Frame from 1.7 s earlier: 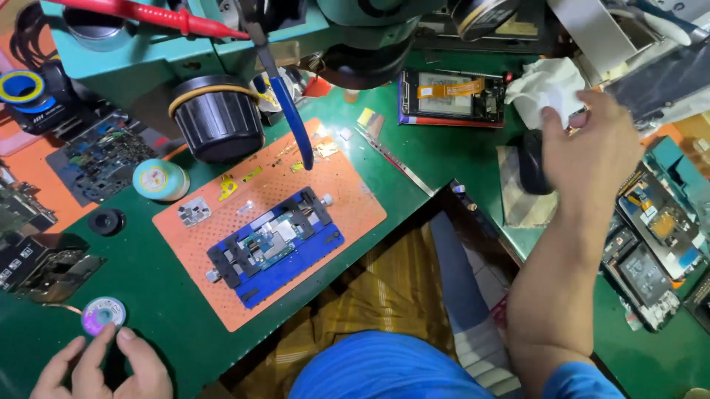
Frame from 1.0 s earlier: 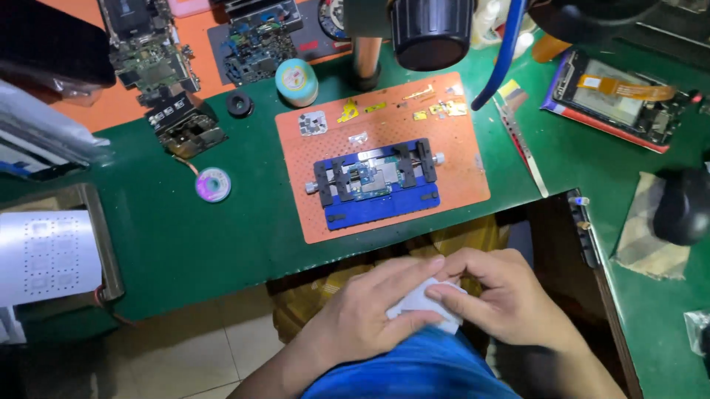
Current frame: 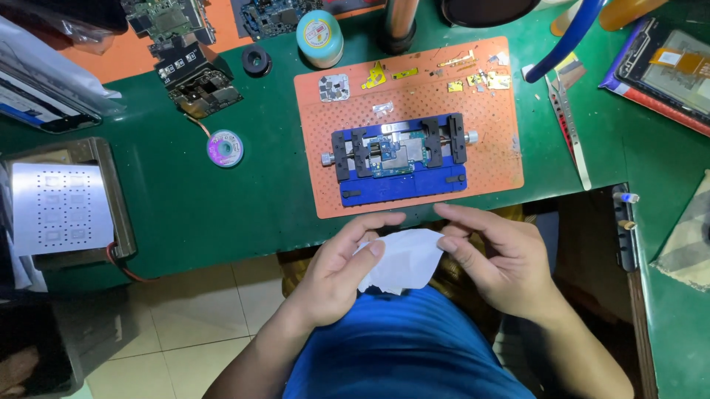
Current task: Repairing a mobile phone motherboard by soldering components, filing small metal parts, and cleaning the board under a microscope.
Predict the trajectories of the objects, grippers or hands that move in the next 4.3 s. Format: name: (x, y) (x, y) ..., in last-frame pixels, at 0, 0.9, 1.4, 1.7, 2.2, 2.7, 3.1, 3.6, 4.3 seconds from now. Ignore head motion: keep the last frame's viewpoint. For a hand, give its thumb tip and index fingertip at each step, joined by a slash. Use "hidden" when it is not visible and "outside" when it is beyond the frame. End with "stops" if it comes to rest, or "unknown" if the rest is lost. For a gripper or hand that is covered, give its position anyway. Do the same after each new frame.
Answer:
white cleaning cloth: (402, 262) (388, 271) (373, 267) (368, 267) (157, 174) (148, 192) stops
metal tweezers: (569, 131) (569, 131) (569, 131) (569, 131) (569, 131) (569, 131) (558, 122) (610, 243) (487, 276)
left hand: (380, 247)/(403, 222) (397, 274)/(389, 273) (399, 277)/(386, 268) (389, 275)/(377, 247) (260, 205)/(200, 170) (435, 307)/(439, 297) (403, 284)/(405, 258) (370, 238)/(387, 239) (370, 250)/(381, 238)
right hand: (444, 241)/(439, 212) (432, 255)/(429, 245) (407, 283)/(403, 260) (402, 281)/(398, 270) (435, 266)/(424, 251) (439, 314)/(433, 255) (568, 135)/(583, 122) (613, 243)/(613, 223) (469, 285)/(472, 266)

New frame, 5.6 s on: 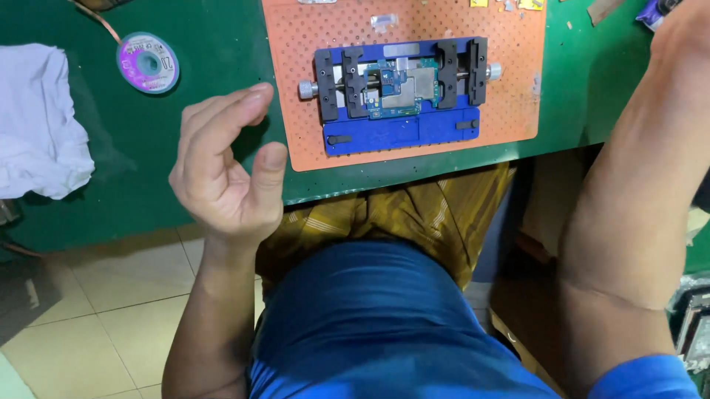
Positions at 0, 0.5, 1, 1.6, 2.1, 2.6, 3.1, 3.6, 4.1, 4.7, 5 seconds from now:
metal tweezers: hidden hidden hidden (473, 169) (471, 168) (471, 170) (474, 169) (482, 168) (488, 165) stops
tiny wad of white cloth: hidden hidden hidden (408, 106) (407, 107) (409, 108) (411, 105) (420, 103) (426, 99) stops
left hand: (278, 143)/(259, 99) (276, 133)/(272, 104) (294, 125)/(276, 87) (322, 109)/(286, 56) (318, 98)/(280, 49) stops

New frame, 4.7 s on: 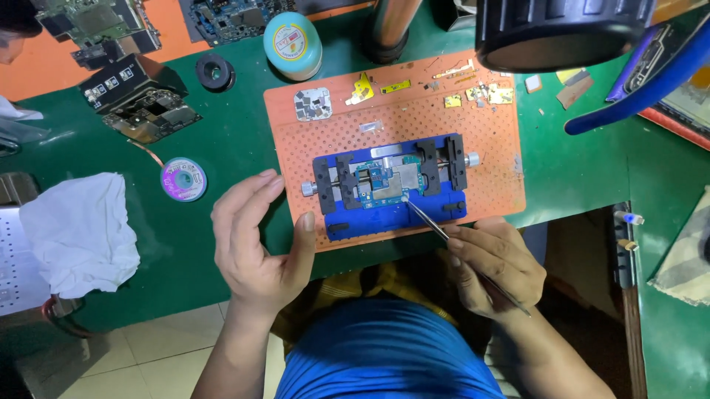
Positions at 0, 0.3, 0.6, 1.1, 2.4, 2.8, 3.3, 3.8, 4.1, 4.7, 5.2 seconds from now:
metal tweezers: (467, 257) (470, 256) (454, 261) (454, 264) (485, 256) (461, 266) (437, 273) (435, 273) (444, 271) stops
tiny wad of white cloth: (405, 198) (407, 197) (389, 204) (391, 207) (423, 198) (410, 204) (395, 203) (397, 203) (406, 202) stops
right hand: (456, 253)/(453, 248) (455, 254)/(454, 250) (440, 259)/(439, 253) (440, 259)/(438, 252) (474, 258)/(471, 251) (457, 281)/(450, 262) (431, 276)/(427, 259) (424, 276)/(423, 262) (433, 271)/(432, 258) (435, 267)/(436, 258) (433, 263)/(434, 255)

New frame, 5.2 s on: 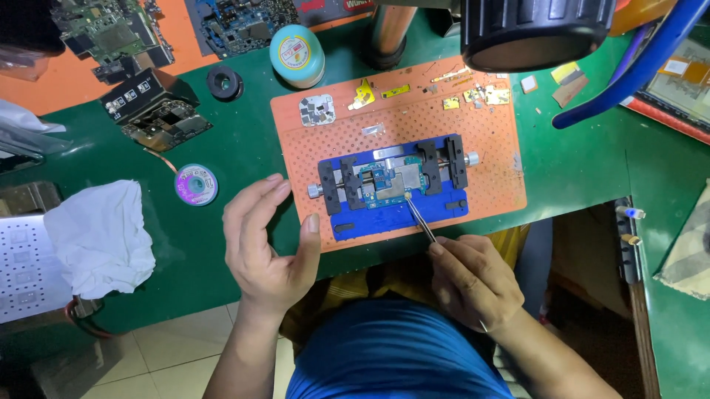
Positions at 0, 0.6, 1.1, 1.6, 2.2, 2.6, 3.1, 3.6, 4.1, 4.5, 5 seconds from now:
metal tweezers: (446, 263) (431, 269) (432, 270) (517, 265) (579, 217) (654, 233) (592, 233) (652, 190) (682, 183) (685, 179) (621, 188)
small dropper bottle of amber flux: hidden hidden hidden hidden (604, 19) (604, 19) (604, 19) (604, 19) (604, 19) (488, 106) (310, 239)
tiny wad of white cloth: (407, 196) (392, 201) (392, 203) (483, 191) (539, 136) (536, 128) stops
left hand: (311, 217)/(284, 190) (311, 217)/(284, 191) (311, 218)/(284, 191) (312, 216)/(286, 191) (313, 221)/(286, 193) (312, 222)/(286, 196) (329, 214)/(302, 179) (327, 208)/(302, 180) (534, 107)/(528, 97) (565, 54)/(563, 67) (335, 248)/(314, 208)
right hand: (435, 257)/(436, 249) (423, 269)/(421, 256) (424, 273)/(423, 259) (513, 262)/(513, 250) (572, 205)/(568, 194) (655, 229)/(652, 202) (576, 228)/(581, 214) (651, 196)/(652, 157) (703, 171)/(663, 160) (707, 164)/(658, 157) (658, 194)/(627, 178)

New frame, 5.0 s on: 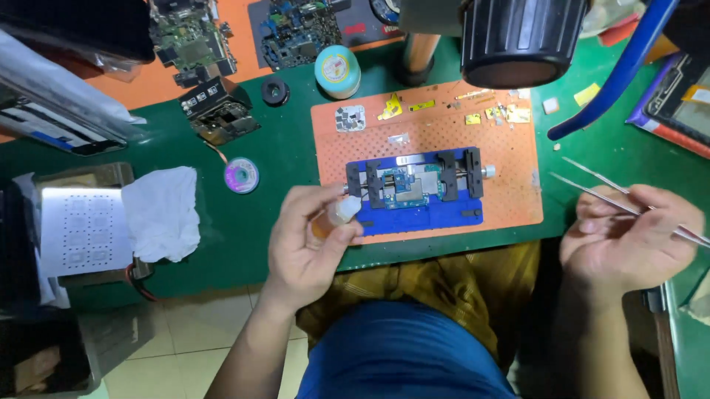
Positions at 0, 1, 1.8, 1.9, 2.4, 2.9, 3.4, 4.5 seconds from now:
metal tweezers: (632, 206) (597, 215) (596, 215) (595, 214) (596, 214) (620, 219) (648, 265) (614, 225)
small dropper bottle of amber flux: (334, 217) (384, 193) (388, 198) (388, 198) (386, 201) (375, 206) (557, 263) hidden
left hand: (355, 233)/(340, 196) (395, 202)/(382, 181) (398, 204)/(386, 183) (398, 205)/(386, 184) (397, 202)/(384, 185) (390, 212)/(370, 194) (562, 267)/(531, 264) (321, 200)/(302, 196)
right hand: (666, 212)/(641, 198) (609, 219)/(589, 203) (609, 219)/(595, 207) (609, 219)/(594, 206) (608, 218)/(593, 208) (620, 222)/(615, 203) (564, 282)/(613, 281) (606, 247)/(626, 202)

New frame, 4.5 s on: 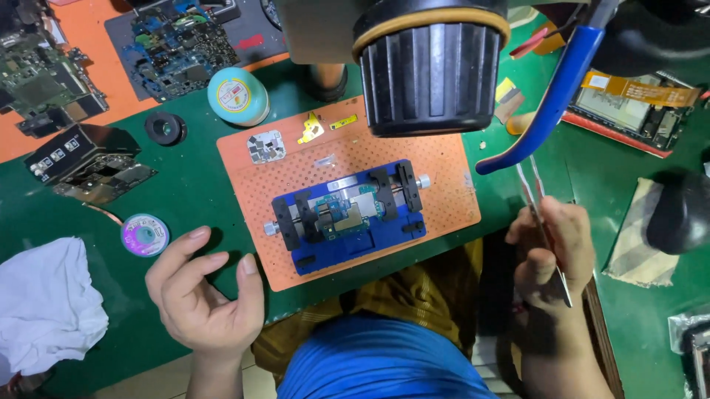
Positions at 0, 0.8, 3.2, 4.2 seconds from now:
metal tweezers: (546, 231) (522, 233) (193, 329) (256, 284)
left hand: (243, 258)/(217, 260) (254, 251)/(227, 253) (249, 306)/(224, 294) (299, 272)/(280, 259)
right hand: (542, 253)/(553, 206) (515, 232)/(509, 213) outside (434, 284)/(436, 256)

